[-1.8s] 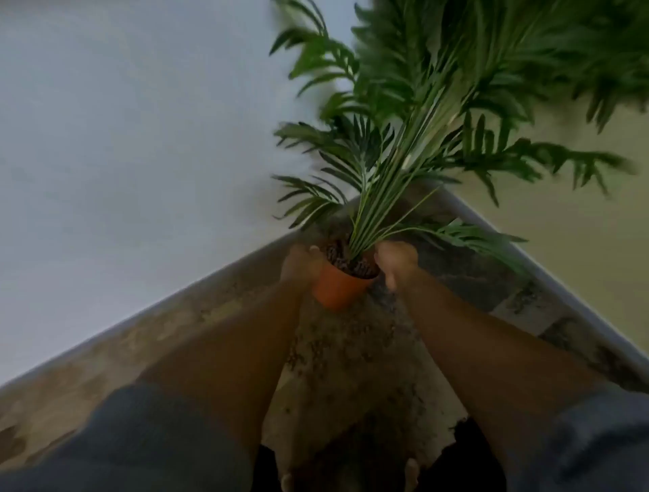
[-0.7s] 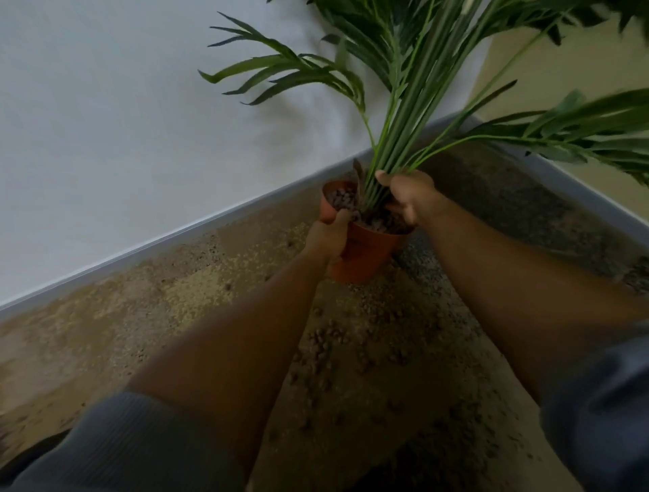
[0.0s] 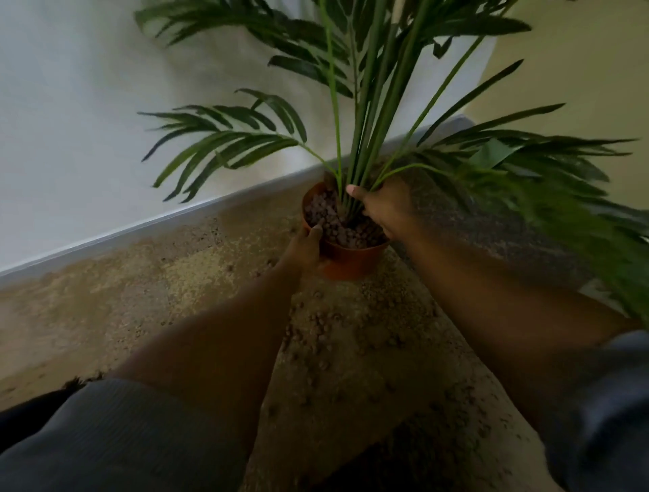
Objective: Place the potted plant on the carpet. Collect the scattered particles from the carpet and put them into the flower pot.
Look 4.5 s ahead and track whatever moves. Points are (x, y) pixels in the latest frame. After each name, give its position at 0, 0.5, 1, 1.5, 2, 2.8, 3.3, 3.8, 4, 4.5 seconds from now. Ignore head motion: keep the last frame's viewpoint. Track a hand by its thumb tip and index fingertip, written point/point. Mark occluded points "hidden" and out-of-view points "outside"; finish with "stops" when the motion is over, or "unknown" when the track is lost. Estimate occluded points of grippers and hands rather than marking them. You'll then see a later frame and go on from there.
handful of clay pebbles: hidden hidden hidden hidden hidden (262, 276) (273, 295) (277, 314) (280, 316) (275, 322)
left hand: (319, 225)/(321, 222) (316, 235)/(316, 235) (306, 257)/(307, 265) (247, 275)/(242, 260) (251, 270)/(231, 257) (254, 276)/(258, 265) (267, 288)/(258, 282) (265, 304)/(269, 295) (257, 315)/(260, 307) (257, 310)/(266, 318)
right hand: (347, 185)/(358, 181) (337, 195)/(347, 201) (319, 231)/(336, 233) (260, 274)/(270, 268) (271, 248)/(284, 222) (263, 269)/(268, 269) (272, 295)/(279, 291) (276, 318)/(280, 310) (279, 319)/(283, 311) (288, 316)/(283, 314)

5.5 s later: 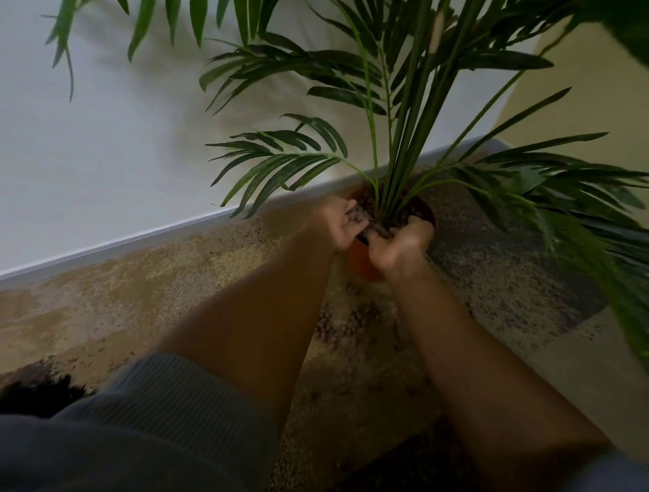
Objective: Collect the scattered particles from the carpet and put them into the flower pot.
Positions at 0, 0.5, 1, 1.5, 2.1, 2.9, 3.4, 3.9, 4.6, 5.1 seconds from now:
handful of clay pebbles: hidden hidden hidden (333, 315) (336, 321) (338, 330) (360, 306) (372, 242) hidden hidden
left hand: (349, 209)/(360, 203) (323, 217)/(336, 214) (320, 287)/(319, 280) (324, 322)/(329, 303) (330, 328)/(332, 319) (323, 327)/(331, 324) (327, 297)/(334, 299) (333, 219)/(348, 217) (339, 221)/(348, 222) unknown
right hand: (405, 216)/(387, 211) (376, 229)/(366, 226) (339, 286)/(346, 280) (343, 302)/(344, 284) (342, 322)/(342, 317) (344, 321)/(343, 319) (355, 293)/(353, 294) (376, 235)/(367, 225) (397, 234)/(388, 228) (388, 293)/(383, 289)

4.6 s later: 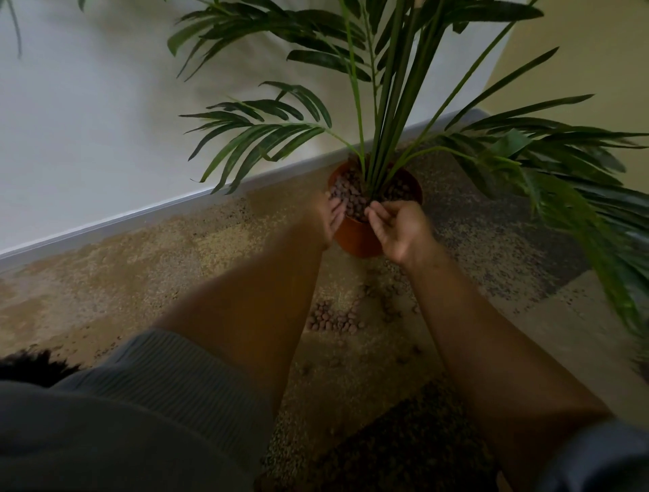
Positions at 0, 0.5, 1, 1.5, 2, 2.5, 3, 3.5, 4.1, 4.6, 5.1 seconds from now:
handful of clay pebbles: hidden hidden hidden (386, 278) (394, 287) (404, 288) (384, 297) (371, 305) (366, 270) (364, 205) (354, 193)
right hand: (385, 206)/(375, 201) (376, 267)/(371, 264) (392, 273)/(404, 263) (390, 282)/(382, 280) (448, 282)/(464, 268) (405, 299)/(401, 278) (381, 296)/(382, 300) (382, 303)/(375, 299) (377, 257)/(372, 255) (382, 196)/(368, 189) (373, 201)/(360, 194)

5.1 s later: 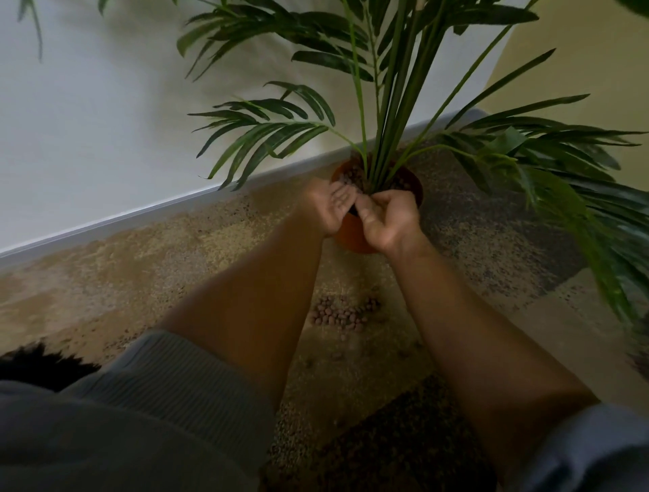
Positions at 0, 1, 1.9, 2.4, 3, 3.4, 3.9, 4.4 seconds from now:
handful of clay pebbles: (343, 311) (314, 308) (312, 306) (323, 306) (329, 263) (362, 205) hidden hidden
left hand: (324, 185)/(343, 187) (297, 317)/(298, 290) (311, 307)/(300, 309) (306, 305)/(301, 308) (306, 257)/(317, 255) (334, 187)/(341, 186) (329, 187)/(340, 186) (330, 290)/(318, 277)
right hand: (375, 198)/(362, 192) (312, 327)/(311, 299) (319, 301)/(316, 299) (323, 300)/(324, 294) (339, 247)/(334, 247) (389, 194)/(373, 186) (384, 195)/(371, 192) (328, 299)/(337, 285)

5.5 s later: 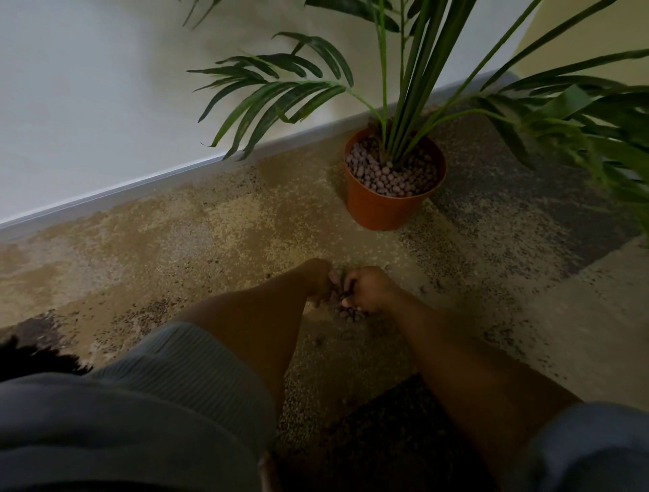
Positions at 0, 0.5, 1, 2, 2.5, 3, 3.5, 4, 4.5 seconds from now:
handful of clay pebbles: (341, 293) (348, 295) (369, 280) (394, 178) hidden hidden hidden hidden hidden
left hand: (328, 293)/(334, 291) (322, 285)/(316, 279) (321, 278)/(322, 280) (356, 160)/(370, 166) (340, 248)/(338, 253) (335, 279)/(339, 270) (327, 273)/(339, 269) (335, 276)/(344, 275) (342, 319)/(353, 290)
right hand: (346, 305)/(347, 294) (354, 291)/(349, 286) (366, 264)/(360, 267) (410, 175)/(399, 165) (374, 247)/(364, 249) (388, 249)/(402, 245) (414, 242)/(415, 248) (385, 271)/(374, 271) (379, 322)/(370, 291)

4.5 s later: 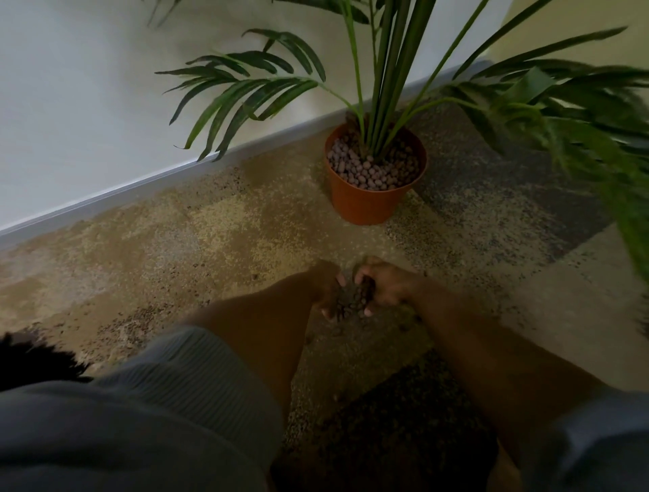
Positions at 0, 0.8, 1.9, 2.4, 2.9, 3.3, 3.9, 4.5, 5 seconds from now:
handful of clay pebbles: (355, 296) (350, 300) (359, 246) (381, 167) hidden hidden hidden hidden hidden
left hand: (331, 316)/(341, 287) (336, 310)/(338, 302) (340, 223)/(347, 226) (350, 150)/(368, 145) (339, 172)/(352, 166) (368, 279)/(361, 265) (371, 312)/(376, 289) (367, 305)/(373, 299) (365, 298)/(375, 295)
right hand: (368, 316)/(357, 286) (362, 295)/(353, 288) (359, 231)/(359, 228) (401, 147)/(396, 144) (398, 171)/(389, 161) (407, 241)/(402, 247) (417, 290)/(414, 275) (423, 310)/(423, 306) (403, 305)/(399, 297)

